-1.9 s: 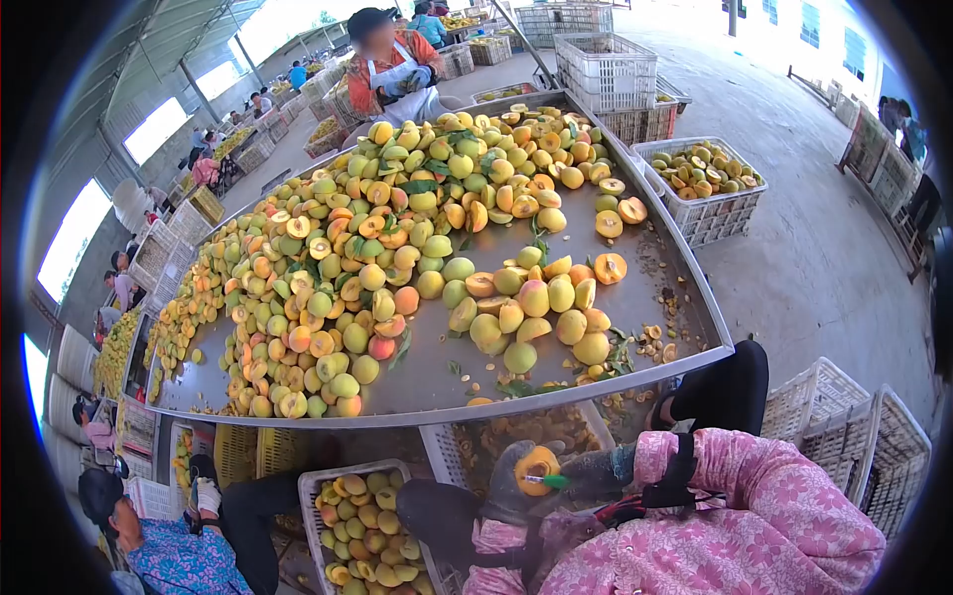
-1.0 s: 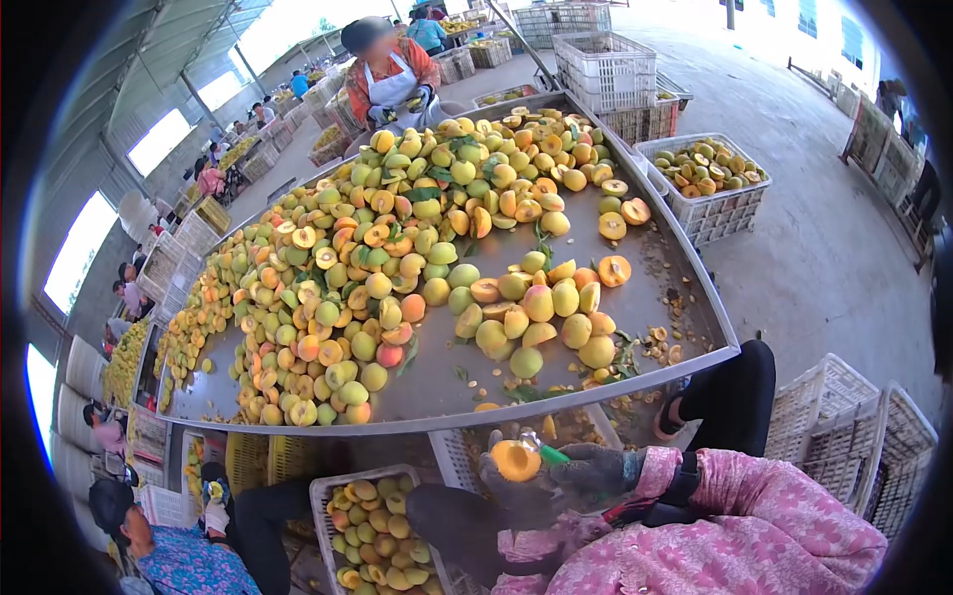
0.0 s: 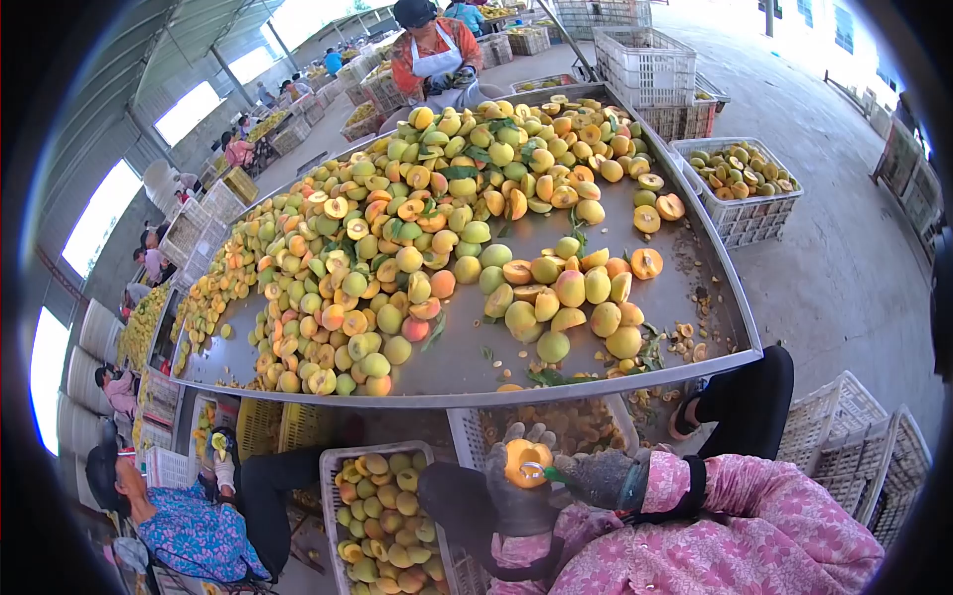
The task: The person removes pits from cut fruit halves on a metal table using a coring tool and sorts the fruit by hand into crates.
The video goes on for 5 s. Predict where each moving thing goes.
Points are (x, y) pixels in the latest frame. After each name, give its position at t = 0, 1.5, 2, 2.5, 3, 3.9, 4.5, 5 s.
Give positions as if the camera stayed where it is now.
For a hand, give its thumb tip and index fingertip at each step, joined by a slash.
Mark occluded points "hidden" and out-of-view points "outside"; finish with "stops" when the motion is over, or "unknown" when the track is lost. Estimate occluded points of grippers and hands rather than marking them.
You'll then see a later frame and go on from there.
green-handled coring tool: (549, 473) (622, 442) (638, 441) (639, 409) (637, 360) (609, 449) (598, 453) (579, 462)
yellow-green peach half: (499, 300) (499, 300) (499, 300) (545, 332) (620, 384) (600, 447) (593, 451) (580, 451)
left hand: (494, 448)/(520, 428) (335, 443)/(330, 436) (464, 321)/(458, 313) (579, 295)/(570, 279) (602, 393)/(598, 379) (564, 424)/(592, 403) (566, 431)/(586, 410) (582, 432)/(584, 420)
right hand: (560, 492)/(557, 465) (629, 437)/(624, 443) (639, 445)/(635, 444) (650, 441)/(645, 432) (640, 373)/(625, 359) (621, 467)/(610, 454) (593, 491)/(577, 462) (575, 474)/(571, 467)

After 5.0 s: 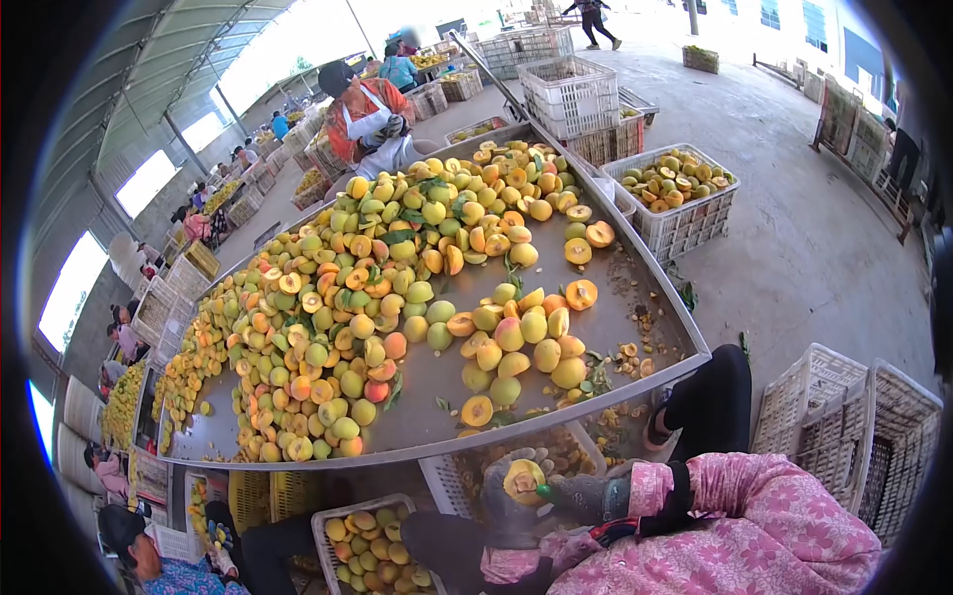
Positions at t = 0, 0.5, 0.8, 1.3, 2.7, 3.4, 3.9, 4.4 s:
green-handled coring tool: (542, 491) (534, 489) (532, 486) (537, 497) (534, 506) (533, 493) (549, 470) (523, 510)
yellow-green peach half: (524, 480) (514, 476) (511, 474) (519, 486) (519, 489) (494, 494) (481, 495) (496, 497)
left hand: (529, 463)/(533, 452) (505, 458)/(523, 450) (500, 457)/(518, 445) (505, 470)/(527, 463) (505, 473)/(523, 467) (470, 488)/(489, 474) (457, 489)/(475, 466) (470, 486)/(491, 467)
right hand: (540, 502)/(537, 496) (530, 493)/(527, 494) (531, 496)/(523, 490) (531, 492)/(525, 499) (535, 524)/(538, 528) (535, 507)/(528, 511) (556, 493)/(546, 479) (538, 503)/(522, 494)

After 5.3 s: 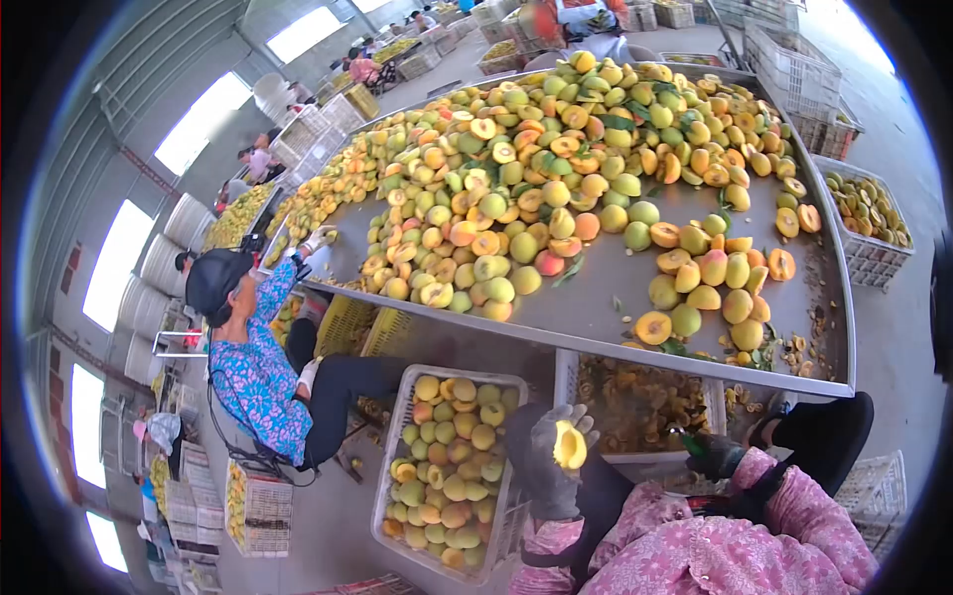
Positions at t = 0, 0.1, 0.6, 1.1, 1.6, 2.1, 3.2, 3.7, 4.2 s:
green-handled coring tool: (689, 442) (690, 442) (690, 452) (696, 457) (727, 447) (748, 430) (678, 440) (699, 445) (694, 445)
yellow-green peach half: (569, 445) (502, 475) (379, 527) hidden hidden hidden hidden hidden hidden
yellow peach half: (652, 329) (652, 329) (652, 329) (652, 329) (654, 328) (674, 367) (686, 425) stops
left hand: (544, 425)/(561, 409) (476, 461)/(491, 444) (382, 519)/(375, 528) (389, 451)/(392, 444) (646, 329)/(635, 317) (664, 350)/(687, 338) (681, 397)/(701, 392) (676, 393)/(693, 389) (681, 417)/(689, 414)
right hand: (685, 464)/(687, 464) (689, 453)/(689, 462) (685, 453)/(687, 469) (696, 454)/(687, 471) (733, 440)/(718, 451) (750, 447)/(741, 439) (683, 468)/(687, 416) (698, 448)/(683, 458) (701, 457)/(690, 469)

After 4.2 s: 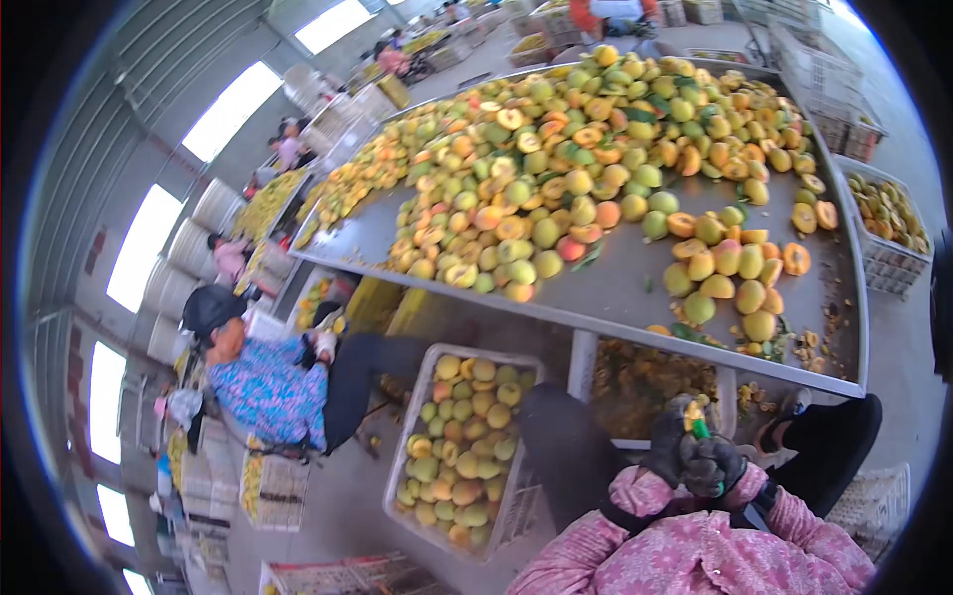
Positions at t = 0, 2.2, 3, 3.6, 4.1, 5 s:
green-handled coring tool: (698, 428) (737, 424) (718, 377) (705, 380) (715, 387) (663, 422)
yellow-orange peach half: (677, 280) (646, 338) (698, 402) (690, 414) (648, 402) (644, 420)
left hand: (689, 404)/(699, 402) (648, 316)/(672, 309) (719, 407)/(722, 373) (698, 413)/(696, 377) (632, 379)/(656, 369) (627, 398)/(655, 380)
right hand: (705, 442)/(693, 453) (736, 441)/(730, 439) (704, 407)/(713, 375) (693, 407)/(697, 389) (712, 416)/(712, 397) (665, 453)/(673, 394)

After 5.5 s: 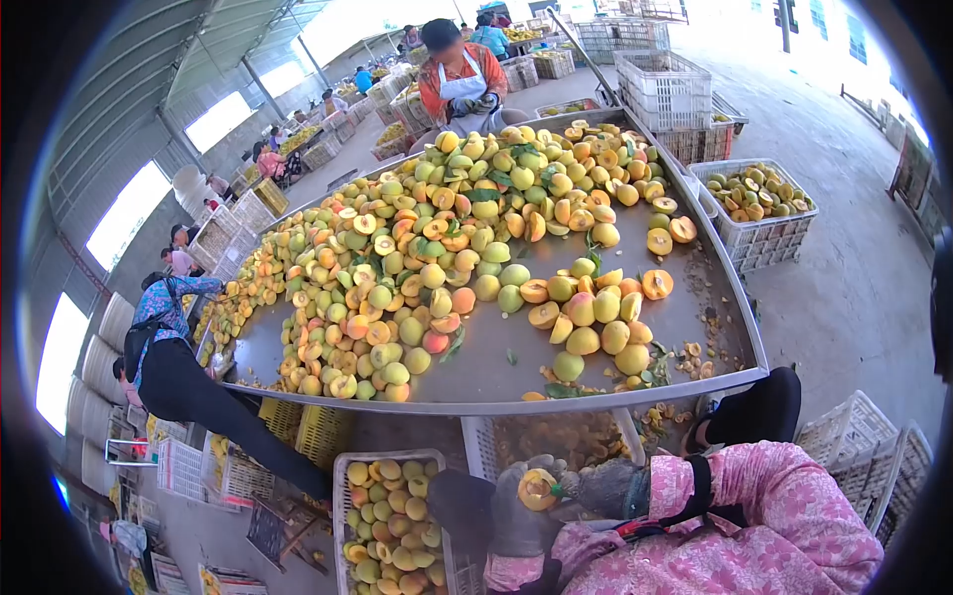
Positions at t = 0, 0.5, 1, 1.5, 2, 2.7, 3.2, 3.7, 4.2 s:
green-handled coring tool: (555, 489) (553, 490) (551, 485) (553, 489) (555, 493) (560, 496) (569, 487) (581, 483) (564, 490)
left hand: (523, 469)/(548, 459) (544, 465)/(552, 462) (520, 456)/(541, 451) (524, 458)/(547, 452) (523, 458)/(547, 452) (536, 456)/(560, 457) (524, 462)/(546, 450) (513, 461)/(541, 446) (565, 466)/(557, 454)
right hand: (568, 508)/(563, 478) (563, 505)/(562, 492) (559, 503)/(558, 487) (557, 506)/(553, 493) (550, 499)/(545, 505) (555, 505)/(550, 507) (569, 504)/(561, 506) (582, 499)/(578, 479) (578, 506)/(575, 463)

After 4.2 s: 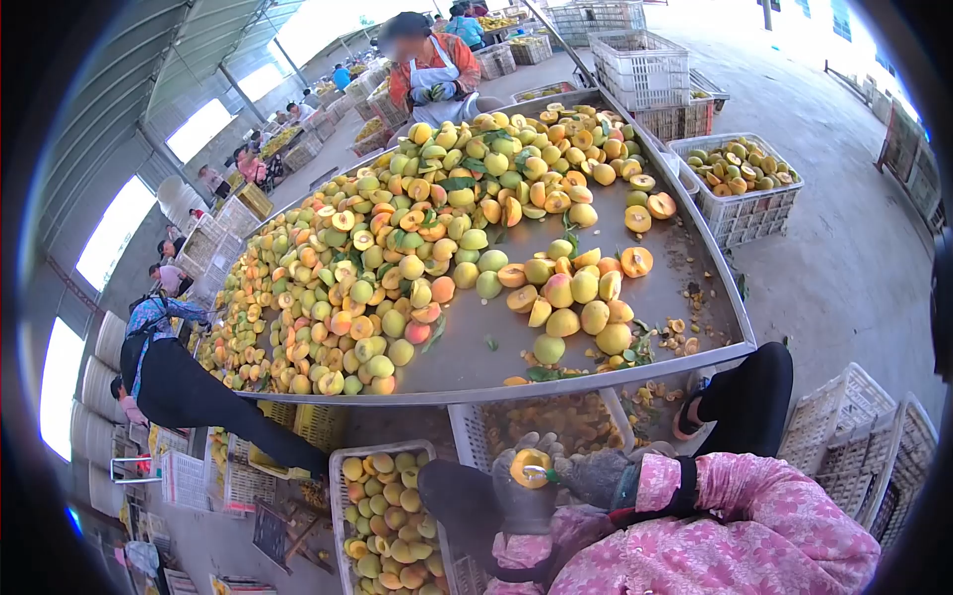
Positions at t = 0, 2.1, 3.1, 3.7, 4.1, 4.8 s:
green-handled coring tool: (549, 475) (633, 440) (581, 406) (561, 418) (556, 429) (556, 431)
orange-fleshed peach half: (523, 299) (523, 299) (536, 392) (543, 407) (543, 415) (538, 414)
left hand: (547, 450)/(539, 438) (501, 313)/(496, 310) (505, 375)/(535, 361) (520, 388)/(540, 380) (542, 395)/(549, 389) (532, 396)/(543, 386)
right hand: (565, 490)/(559, 446) (633, 442)/(630, 453) (592, 420)/(575, 399) (580, 413)/(558, 394) (577, 438)/(567, 416) (561, 451)/(561, 456)

